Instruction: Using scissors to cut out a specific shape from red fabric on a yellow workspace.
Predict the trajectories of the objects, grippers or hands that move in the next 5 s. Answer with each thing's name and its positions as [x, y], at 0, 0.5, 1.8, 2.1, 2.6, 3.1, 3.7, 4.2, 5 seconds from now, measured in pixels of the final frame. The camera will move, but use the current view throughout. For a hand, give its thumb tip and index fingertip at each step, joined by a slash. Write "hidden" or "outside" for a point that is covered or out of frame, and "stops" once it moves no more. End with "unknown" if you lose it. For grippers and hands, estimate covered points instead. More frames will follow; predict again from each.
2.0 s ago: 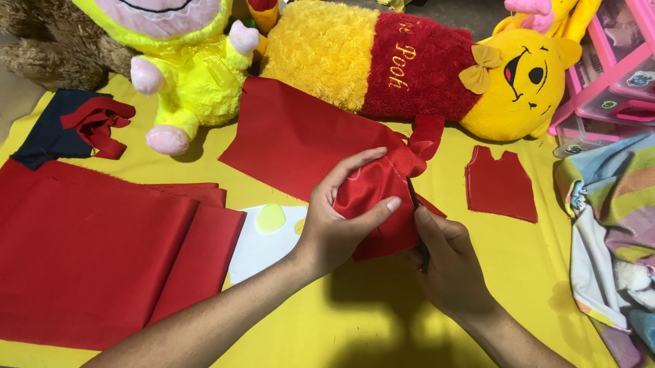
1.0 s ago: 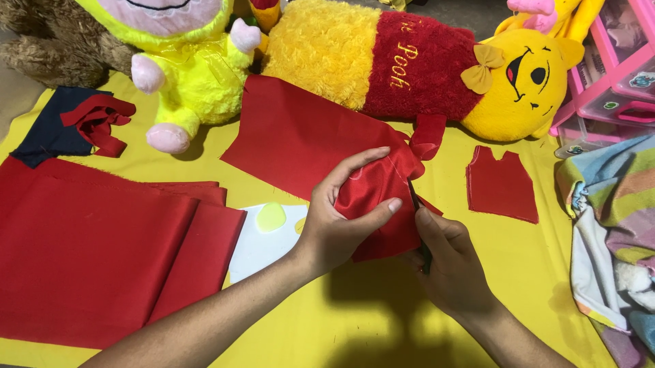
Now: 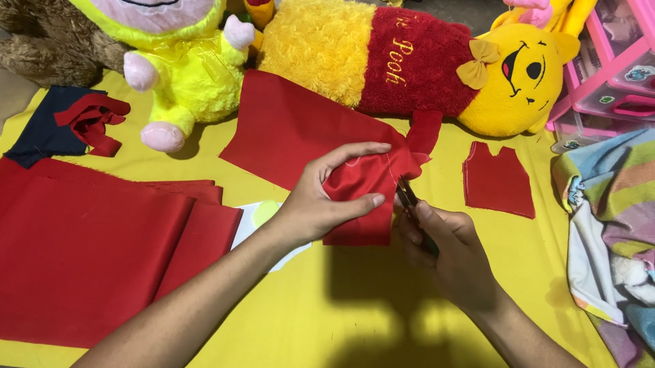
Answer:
left hand: [384, 198]/[388, 148] [387, 203]/[392, 153] [390, 201]/[390, 153] [389, 200]/[389, 150] [391, 202]/[390, 154] [397, 207]/[393, 156] [399, 211]/[396, 156] [400, 214]/[394, 148] [399, 220]/[397, 149]
right hand: [420, 204]/[391, 218] [417, 202]/[424, 243] [416, 202]/[424, 242] [414, 205]/[423, 241] [414, 204]/[421, 242] [415, 203]/[415, 242] [417, 203]/[423, 244] [419, 202]/[428, 244] [417, 202]/[432, 243]

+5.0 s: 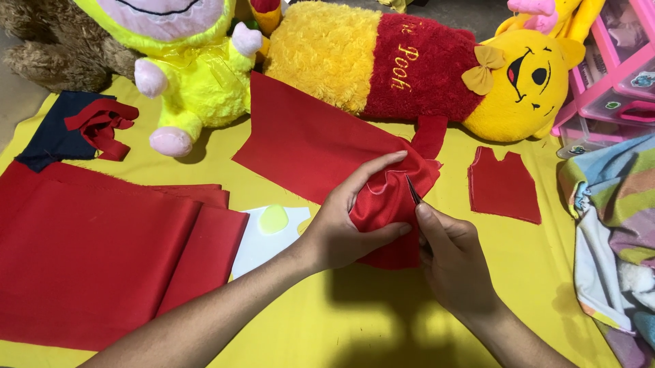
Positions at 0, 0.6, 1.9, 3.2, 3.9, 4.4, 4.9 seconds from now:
red fabric with chalk outline: [341, 150] [341, 152] [335, 147] [349, 168] [347, 163] [351, 161] [352, 162]
small thread-snip scissors: [417, 197] [414, 198] [415, 195] [409, 212] [411, 209] stops
left hand: [406, 226]/[403, 154] [394, 196]/[383, 140] [390, 193]/[373, 140] [386, 225]/[403, 181] [381, 221]/[399, 174] stops
right hand: [423, 207]/[438, 248] [418, 207]/[425, 248] [423, 203]/[431, 242] [419, 216]/[435, 249] [421, 215]/[414, 241] [422, 212]/[411, 236] [424, 213]/[407, 210]

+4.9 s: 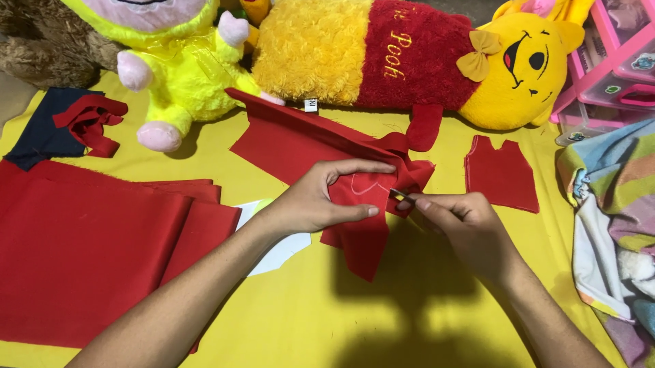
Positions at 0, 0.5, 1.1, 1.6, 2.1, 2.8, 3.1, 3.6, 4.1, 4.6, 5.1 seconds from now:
red fabric with chalk outline: [344, 154] [344, 159] [347, 159] [346, 159] [347, 160] [347, 162] [348, 162] [357, 173] [353, 159] [354, 170] [355, 171]
small thread-snip scissors: [407, 199] [399, 198] [399, 197] [399, 196] [397, 197] [397, 199] [398, 199] [409, 190] [397, 213] [392, 230] [392, 234]
left hand: [376, 213]/[392, 164] [381, 219]/[398, 171] [381, 218]/[398, 169] [382, 217]/[397, 167] [382, 218]/[397, 169] [383, 221]/[399, 172] [383, 222]/[400, 172] [377, 198]/[388, 150] [368, 222]/[395, 179] [360, 242]/[391, 208] [359, 244]/[393, 209]
right hand: [420, 205]/[402, 203] [414, 203]/[431, 235] [410, 203]/[426, 234] [412, 204]/[411, 228] [414, 208]/[396, 214] [412, 210]/[395, 217] [410, 208]/[394, 221] [414, 201]/[396, 205] [412, 220]/[404, 239] [403, 232]/[425, 255] [399, 235]/[419, 256]

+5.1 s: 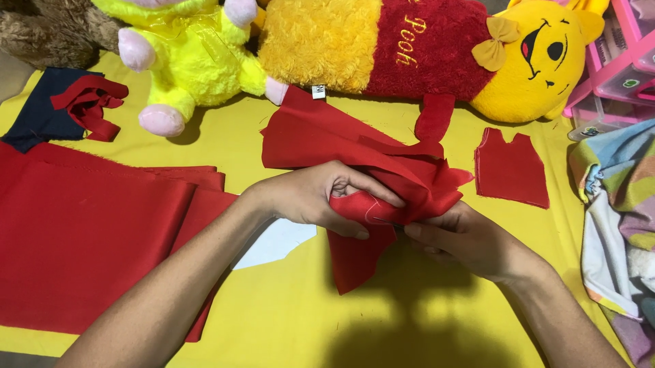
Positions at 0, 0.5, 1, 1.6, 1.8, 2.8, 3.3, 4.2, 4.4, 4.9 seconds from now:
small thread-snip scissors: [398, 227] [397, 231] [396, 234] [395, 235] [393, 233] [393, 222] [394, 210] [393, 208] [393, 205] [398, 197]
left hand: [366, 237]/[402, 202] [364, 240]/[398, 207] [363, 240]/[402, 207] [366, 239]/[405, 206] [370, 238]/[407, 203] [379, 232]/[413, 190] [388, 218]/[415, 171] [389, 219]/[413, 170] [391, 216]/[414, 164] [398, 211]/[415, 154]
right hand: [406, 228]/[426, 250] [409, 235]/[418, 251] [409, 241]/[409, 248] [406, 241]/[410, 249] [403, 238]/[410, 249] [402, 232]/[418, 250] [406, 217]/[423, 245] [407, 219]/[408, 242] [409, 217]/[398, 232] [411, 209]/[395, 224]

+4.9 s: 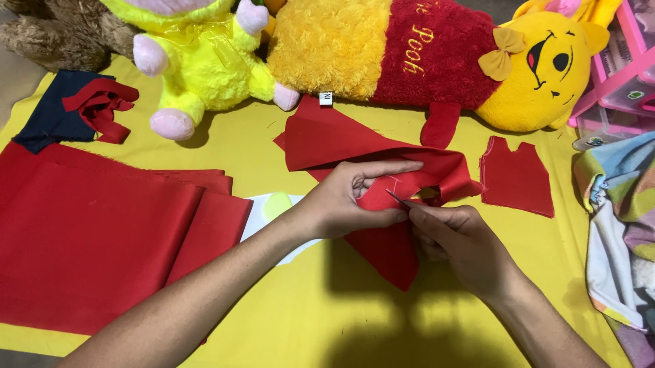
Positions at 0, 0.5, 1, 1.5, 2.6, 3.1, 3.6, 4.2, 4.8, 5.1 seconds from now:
red fabric with chalk outline: [377, 157] [375, 158] [376, 153] [387, 163] [394, 162] [397, 160] stops
small thread-snip scissors: [404, 203] [402, 203] [409, 195] [412, 192] [419, 194] [421, 190] [420, 187] stops
left hand: [406, 218]/[423, 162] [406, 216]/[420, 158] [398, 196]/[412, 149] [403, 200]/[408, 132] [400, 187]/[396, 135] [402, 187]/[399, 140] [412, 195]/[408, 144] [413, 197]/[413, 149] stops
right hand: [417, 216]/[401, 230] [415, 217]/[398, 230] [422, 205]/[412, 230] [420, 204]/[403, 213] [421, 207]/[417, 194] [424, 202]/[419, 196] [426, 200]/[417, 198] [433, 198]/[423, 215] [430, 199]/[423, 216] [431, 198]/[420, 211]

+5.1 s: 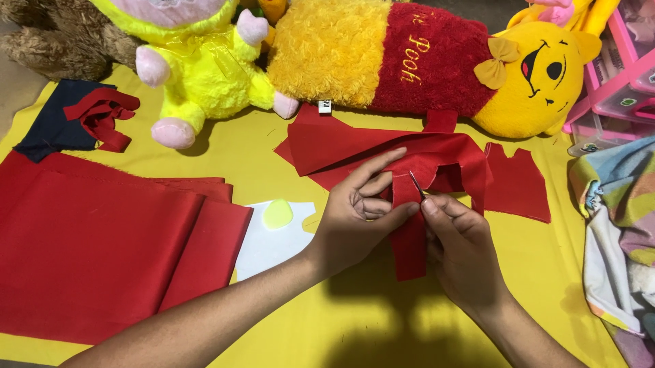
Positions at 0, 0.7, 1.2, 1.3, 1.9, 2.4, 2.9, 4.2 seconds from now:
red fabric with chalk outline: [397, 168] [397, 168] [398, 170] [397, 171] [381, 162] [380, 166] stops
small thread-snip scissors: [421, 191] [420, 190] [421, 189] [421, 190] [411, 201] [404, 209] stops
left hand: [413, 205]/[408, 152] [414, 207]/[409, 153] [416, 210]/[413, 156] [413, 209]/[412, 156] [387, 226]/[407, 176] [381, 235]/[406, 189] [379, 234]/[404, 189] [384, 239]/[412, 187]
right hand: [428, 203]/[417, 216] [427, 203]/[416, 215] [429, 202]/[419, 216] [430, 200]/[427, 222] [421, 205]/[413, 218] [415, 211]/[412, 228] [414, 213]/[414, 231] [409, 216]/[413, 231]

